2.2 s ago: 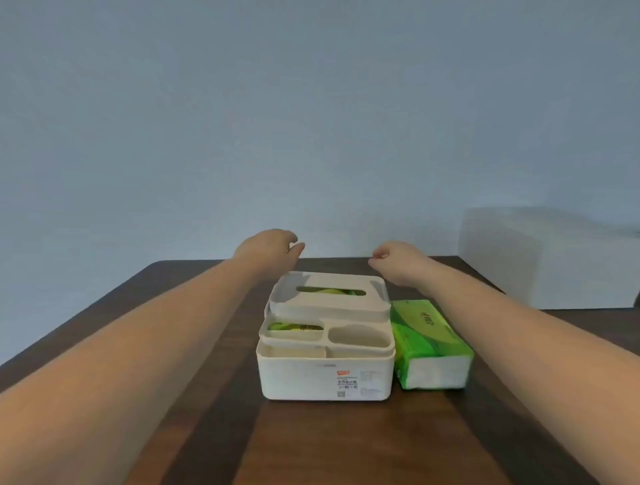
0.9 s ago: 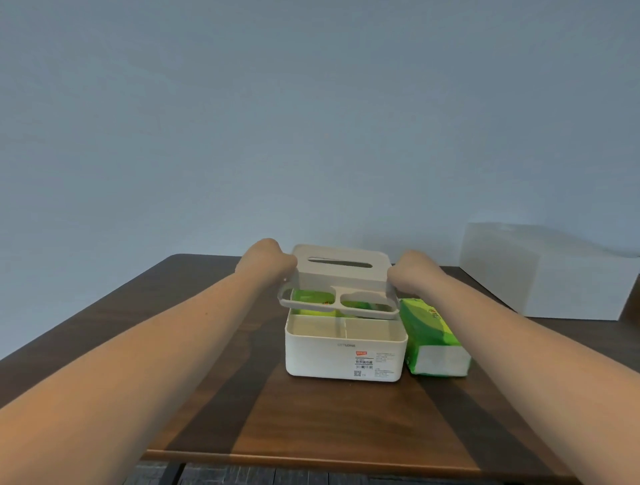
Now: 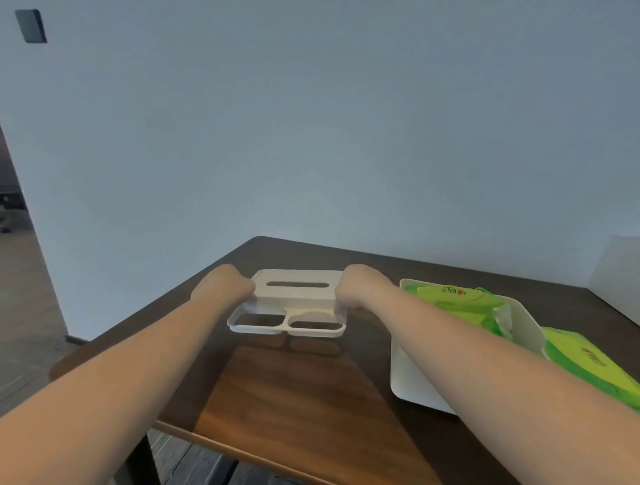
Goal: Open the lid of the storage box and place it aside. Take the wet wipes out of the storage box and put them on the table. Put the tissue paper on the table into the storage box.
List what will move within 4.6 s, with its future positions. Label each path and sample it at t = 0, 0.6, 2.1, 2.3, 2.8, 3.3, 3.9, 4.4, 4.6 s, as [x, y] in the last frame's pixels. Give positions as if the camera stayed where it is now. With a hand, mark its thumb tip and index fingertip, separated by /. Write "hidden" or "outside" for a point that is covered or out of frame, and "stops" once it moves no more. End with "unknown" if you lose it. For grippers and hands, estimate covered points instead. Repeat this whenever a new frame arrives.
white slotted box lid: [292, 301] [289, 318] stops
crumpled green wet wipes pack: [458, 305] [458, 305] [470, 302] [474, 281] [415, 255] [393, 261] [391, 284] stops
green rectangular tissue pack: [592, 366] [592, 366] [581, 394] [576, 392] [563, 306] [471, 293] [465, 318] [462, 311] [462, 311]
left hand: [236, 287]/[239, 292] [236, 296]/[239, 296] [447, 275]/[442, 271] [443, 254]/[440, 253] [385, 235]/[384, 233] [369, 255]/[369, 259] [375, 271]/[375, 258] [305, 265]/[297, 256] [276, 281]/[263, 273]
right hand: [337, 313]/[346, 304] [332, 326]/[345, 324] [535, 360]/[557, 329] [522, 364]/[547, 328] [536, 297]/[552, 256] [465, 298]/[438, 239] [440, 320]/[417, 284] [373, 269]/[373, 267] [343, 284]/[341, 274]

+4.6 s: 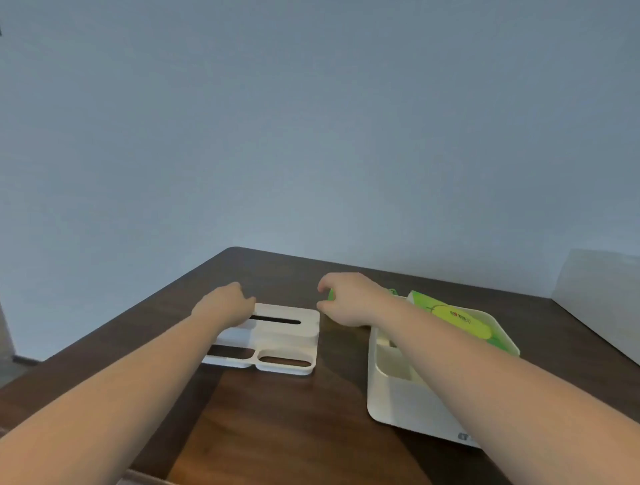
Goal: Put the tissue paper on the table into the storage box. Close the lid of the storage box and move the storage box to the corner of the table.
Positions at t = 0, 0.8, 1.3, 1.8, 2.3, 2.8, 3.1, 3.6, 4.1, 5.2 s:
white slotted box lid: [264, 338] [303, 300] [435, 317] [459, 341] [453, 340] [449, 341] [457, 345] [470, 350] [472, 351] [586, 306]
white storage box: [425, 385] [425, 385] [425, 385] [425, 385] [425, 385] [425, 385] [425, 385] [437, 388] [433, 387] [555, 337]
green rectangular tissue pack: [458, 323] [458, 323] [458, 323] [458, 323] [458, 323] [458, 323] [458, 323] [458, 323] [514, 351] [590, 294]
left hand: [250, 296]/[236, 286] [261, 277]/[259, 277] [358, 282]/[359, 269] [382, 311]/[400, 303] [374, 310]/[400, 303] [376, 299]/[386, 287] [393, 307]/[387, 317] [386, 352]/[417, 349] [382, 347]/[402, 354] [516, 315]/[513, 322]
right hand: [319, 299]/[318, 288] [342, 276]/[345, 271] [469, 301]/[477, 311] [468, 312]/[487, 305] [463, 311]/[475, 304] [466, 310]/[477, 305] [495, 320]/[486, 324] [510, 369]/[491, 360] [511, 390]/[485, 362] [626, 347]/[610, 329]

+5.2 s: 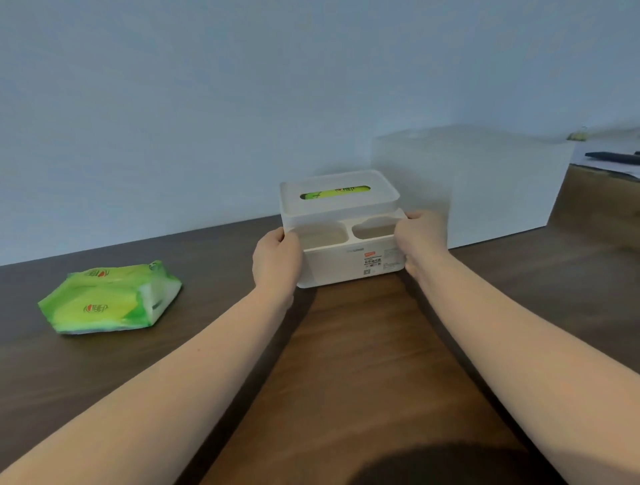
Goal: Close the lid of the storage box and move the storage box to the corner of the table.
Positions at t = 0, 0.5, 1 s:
white slotted box lid: [341, 207] [349, 184] [348, 183]
white storage box: [347, 246] [356, 214] [355, 214]
green rectangular tissue pack: [336, 193] [344, 174] [342, 174]
left hand: [292, 241]/[299, 248] [309, 199]/[322, 209] [309, 203]/[325, 215]
right hand: [402, 232]/[384, 220] [407, 192]/[402, 192] [400, 184]/[401, 184]

